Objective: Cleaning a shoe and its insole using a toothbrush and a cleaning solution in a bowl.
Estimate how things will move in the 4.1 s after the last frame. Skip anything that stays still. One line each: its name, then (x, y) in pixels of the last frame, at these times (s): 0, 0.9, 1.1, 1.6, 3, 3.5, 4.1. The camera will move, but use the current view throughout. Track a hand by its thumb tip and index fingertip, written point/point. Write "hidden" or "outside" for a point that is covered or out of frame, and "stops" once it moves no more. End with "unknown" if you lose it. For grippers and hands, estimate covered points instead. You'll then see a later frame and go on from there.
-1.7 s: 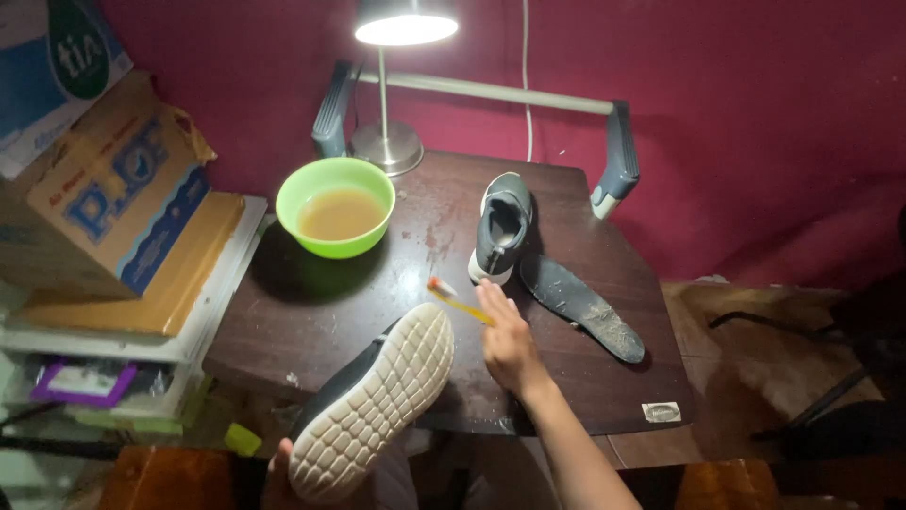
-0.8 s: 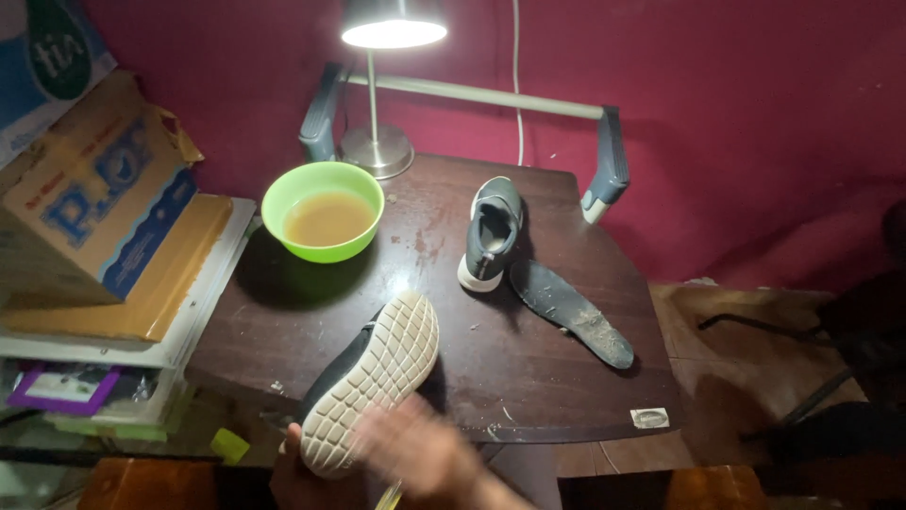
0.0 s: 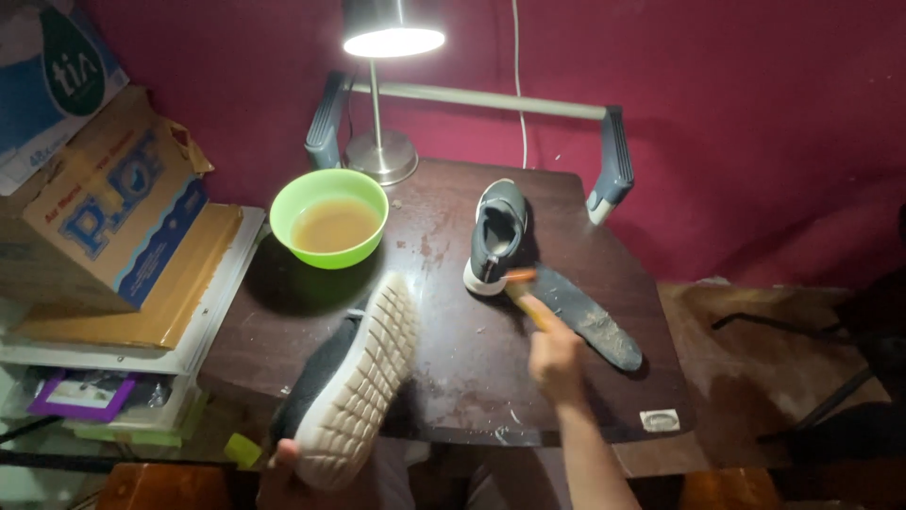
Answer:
yellow toothbrush with orange tip: (531, 307) (635, 350) (629, 351) (635, 351) (631, 312) (703, 357) (529, 348)
gray sneaker with white sole: (351, 382) (454, 168) (457, 189) (454, 205) stops
gray sneaker with white sole: (497, 237) (497, 237) (497, 237) (508, 227) (498, 240) (513, 212) (504, 222)
dark insole with blue underside: (585, 316) (585, 316) (585, 316) (585, 316) (581, 314) (597, 346) (423, 384)
left hand: (311, 428)/(295, 431) (472, 224)/(460, 197) (476, 232)/(466, 208) (526, 276)/(496, 258) (510, 313)/(493, 309) (533, 258)/(520, 229) (382, 419)/(379, 337)
right hand: (538, 332)/(524, 300) (625, 381)/(602, 390) (621, 380)/(599, 390) (621, 380)/(603, 389) (601, 362)/(633, 354) (632, 391)/(666, 397) (482, 411)/(486, 376)

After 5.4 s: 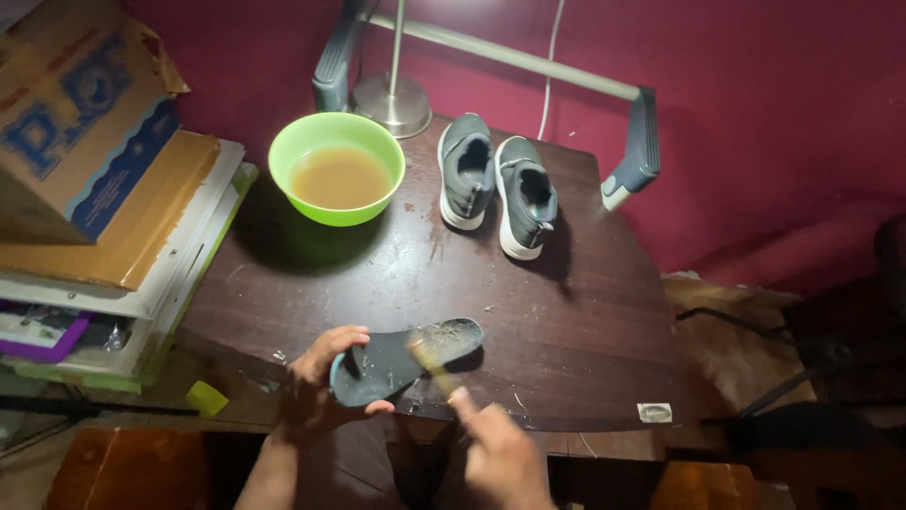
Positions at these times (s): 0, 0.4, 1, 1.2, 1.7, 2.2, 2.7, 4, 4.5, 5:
yellow toothbrush with orange tip: (443, 380) (475, 352) (485, 355) (433, 380) (492, 353) (485, 346) (529, 344) (541, 354) (465, 342) (428, 362)
dark insole with blue underside: (405, 360) (410, 357) (409, 357) (409, 356) (409, 356) (411, 353) (405, 341) stops
left hand: (395, 409)/(363, 340) (400, 409)/(369, 344) (401, 407)/(370, 343) (400, 406)/(370, 342) (400, 407)/(370, 342) (403, 403)/(370, 338) (385, 398)/(345, 303) (411, 229)/(415, 230) (370, 397)/(341, 327) (373, 397)/(344, 332)
right hand: (490, 447)/(463, 388) (499, 416)/(485, 365) (509, 419)/(494, 364) (482, 454)/(455, 391) (511, 419)/(498, 371) (515, 402)/(506, 356) (548, 386)/(537, 351) (558, 403)/(551, 369) (500, 400)/(480, 354) (484, 419)/(456, 370)

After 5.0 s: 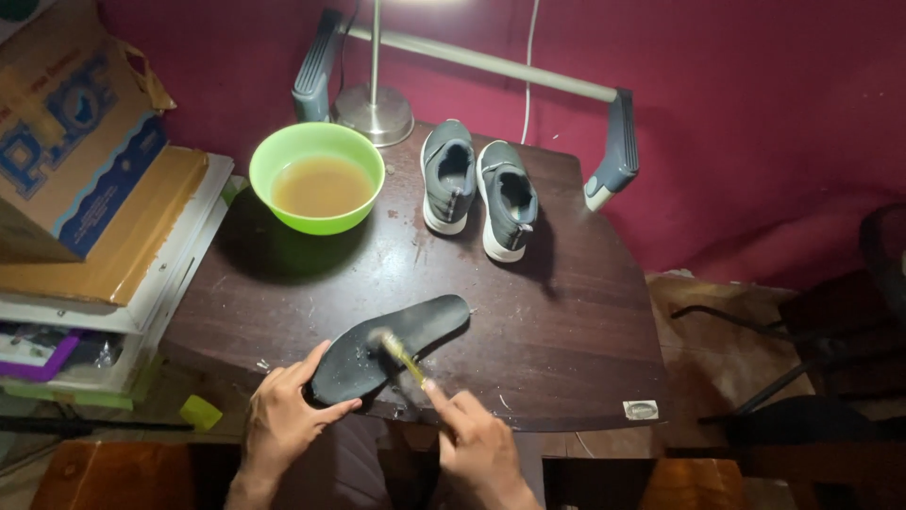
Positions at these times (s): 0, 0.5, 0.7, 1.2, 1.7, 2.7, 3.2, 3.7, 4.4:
yellow toothbrush with orange tip: (411, 366) (459, 335) (391, 373) (428, 337) (379, 367) (418, 363) (400, 393) (474, 325) (466, 315)
right hand: (467, 421)/(438, 373) (472, 399)/(462, 355) (437, 436)/(410, 383) (447, 400)/(427, 356) (421, 424)/(395, 375) (458, 430)/(426, 379) (467, 442)/(426, 392) (485, 385)/(471, 345) (488, 363)/(474, 324)

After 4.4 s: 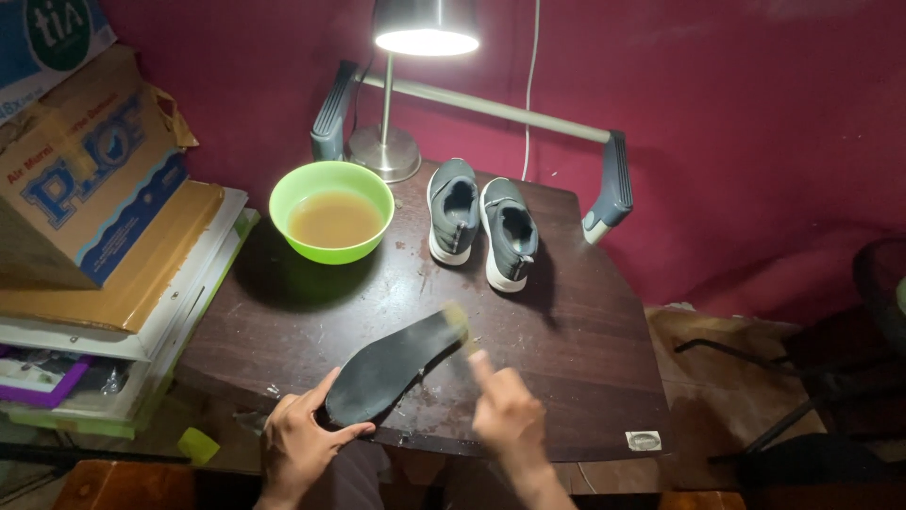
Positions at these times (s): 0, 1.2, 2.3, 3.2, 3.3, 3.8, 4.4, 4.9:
yellow toothbrush with orange tip: (470, 344) (493, 323) (445, 286) (430, 303) (429, 313) (427, 329) (510, 347) (519, 346)
dark insole with blue underside: (396, 364) (393, 366) (398, 368) (384, 366) (396, 359) (423, 358) stops
left hand: (370, 429)/(336, 371) (368, 427)/(335, 366) (344, 418)/(351, 384) (372, 411)/(336, 345) (381, 390)/(373, 346) (390, 356)/(398, 365) (423, 198)/(417, 200) (453, 208)/(453, 205)
right hand: (492, 392)/(478, 354) (512, 373)/(495, 340) (447, 317)/(440, 325) (427, 346)/(424, 353) (424, 356)/(420, 362) (438, 366)/(416, 366) (499, 388)/(486, 374) (509, 384)/(493, 375)

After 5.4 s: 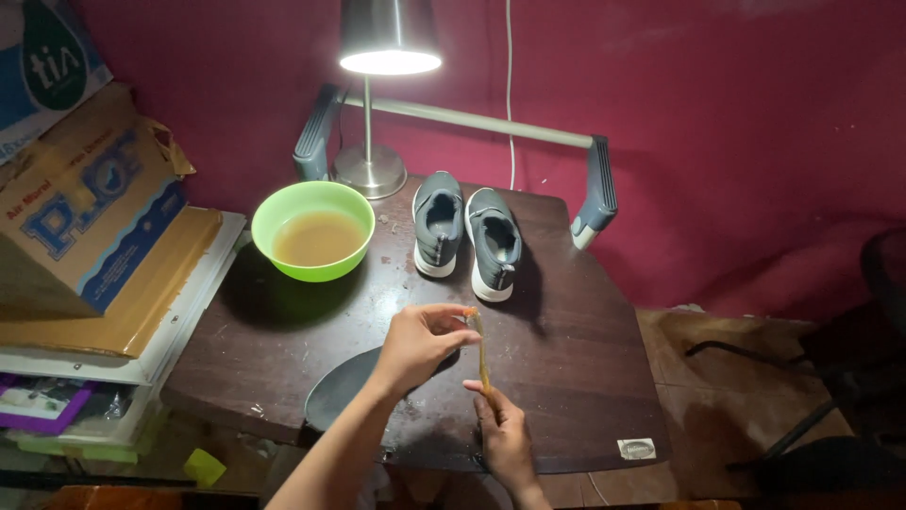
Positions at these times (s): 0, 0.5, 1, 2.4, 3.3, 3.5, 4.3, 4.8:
yellow toothbrush with orange tip: (483, 360) (472, 365) (472, 363) (472, 361) (484, 358) (457, 379) (414, 326) (473, 309)
dark insole with blue underside: (362, 382) (362, 382) (362, 382) (362, 382) (362, 382) (362, 382) (361, 378) (310, 361)
left hand: (479, 336)/(475, 314) (441, 304)/(442, 301) (437, 297)/(440, 300) (425, 301)/(410, 323) (368, 276)/(350, 275) (307, 386)/(295, 361) (336, 415)/(324, 384) (289, 412)/(287, 383)
right hand: (477, 397)/(464, 387) (471, 397)/(460, 386) (471, 397)/(461, 385) (471, 397)/(465, 380) (488, 403)/(484, 370) (478, 434)/(470, 390) (407, 363)/(406, 373) (465, 342)/(473, 316)

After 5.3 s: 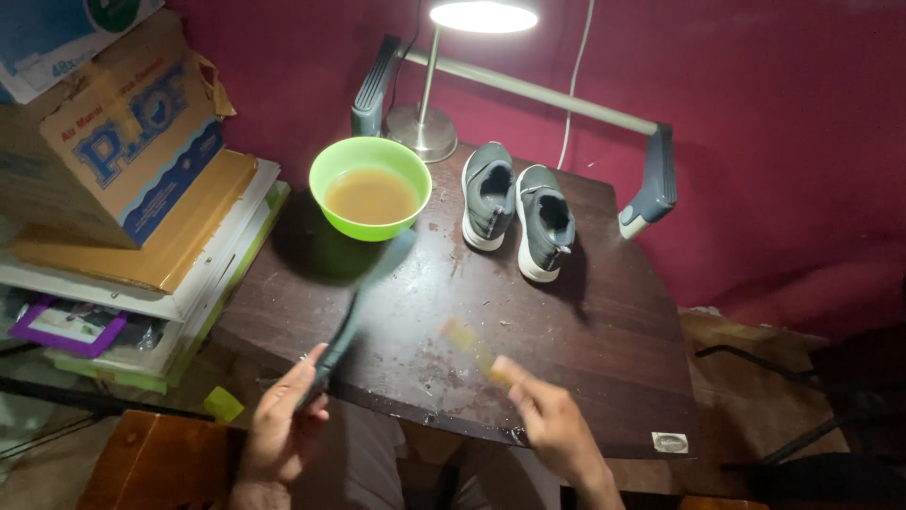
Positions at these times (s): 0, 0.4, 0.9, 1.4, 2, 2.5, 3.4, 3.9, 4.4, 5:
yellow toothbrush with orange tip: (483, 357) (488, 349) (504, 328) (564, 339) (522, 356) (484, 325) (442, 318) (447, 305) (492, 308) (510, 281)
dark insole with blue underside: (354, 315) (285, 320) (362, 335) (355, 323) (355, 324) (343, 329) (301, 316) (313, 324) (330, 331) (350, 318)
left hand: (308, 372)/(323, 350) (288, 389)/(299, 385) (314, 374)/(317, 349) (312, 365)/(311, 341) (314, 366)/(312, 340) (299, 366)/(295, 342) (257, 370)/(257, 346) (267, 372)/(268, 349) (280, 374)/(276, 349) (339, 352)/(317, 318)
right hand: (526, 396)/(499, 362) (514, 387)/(497, 357) (523, 376)/(517, 335) (560, 388)/(556, 351) (516, 404)/(528, 363) (498, 366)/(495, 328) (480, 337)/(450, 319) (494, 322)/(456, 301) (548, 318)/(504, 300) (544, 314)/(521, 286)

